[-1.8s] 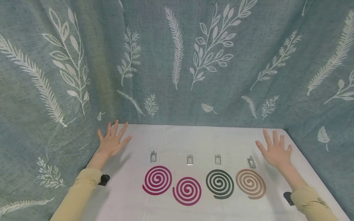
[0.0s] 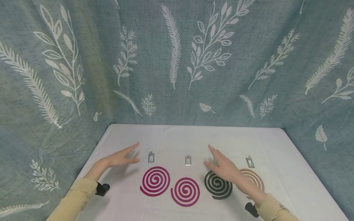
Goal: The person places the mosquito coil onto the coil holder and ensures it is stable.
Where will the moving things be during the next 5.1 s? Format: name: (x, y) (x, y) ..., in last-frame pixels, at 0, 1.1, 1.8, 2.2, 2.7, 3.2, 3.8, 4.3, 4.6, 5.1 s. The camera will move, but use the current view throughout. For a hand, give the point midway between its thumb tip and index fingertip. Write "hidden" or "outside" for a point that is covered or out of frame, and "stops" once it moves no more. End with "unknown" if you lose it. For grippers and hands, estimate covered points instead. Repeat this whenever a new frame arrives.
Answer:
magenta spiral mosquito coil: (155, 181) (155, 181) (155, 181) (155, 181) (155, 181) (156, 180) (156, 180) (156, 178) (156, 177) (156, 174)
left hand: (134, 150) (140, 167) (141, 171) (142, 172) (143, 172) (142, 171) (142, 170) (142, 169) (142, 168) (142, 166)
right hand: (199, 152) (178, 168) (166, 174) (163, 176) (161, 177) (161, 176) (161, 175) (162, 172) (162, 171) (163, 168)

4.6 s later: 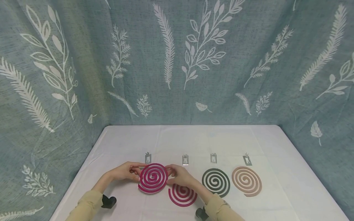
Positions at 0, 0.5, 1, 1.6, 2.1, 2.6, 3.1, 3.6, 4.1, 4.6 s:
magenta spiral mosquito coil: (153, 178) (153, 175) (155, 171) (154, 165) (154, 159) (154, 154) (153, 152) (151, 150) stops
left hand: (139, 170) (139, 167) (139, 165) (137, 160) (136, 155) (135, 151) (135, 150) (134, 148) stops
right hand: (159, 172) (160, 169) (162, 167) (162, 162) (161, 157) (161, 153) (160, 151) (159, 150) (157, 150) (156, 151)

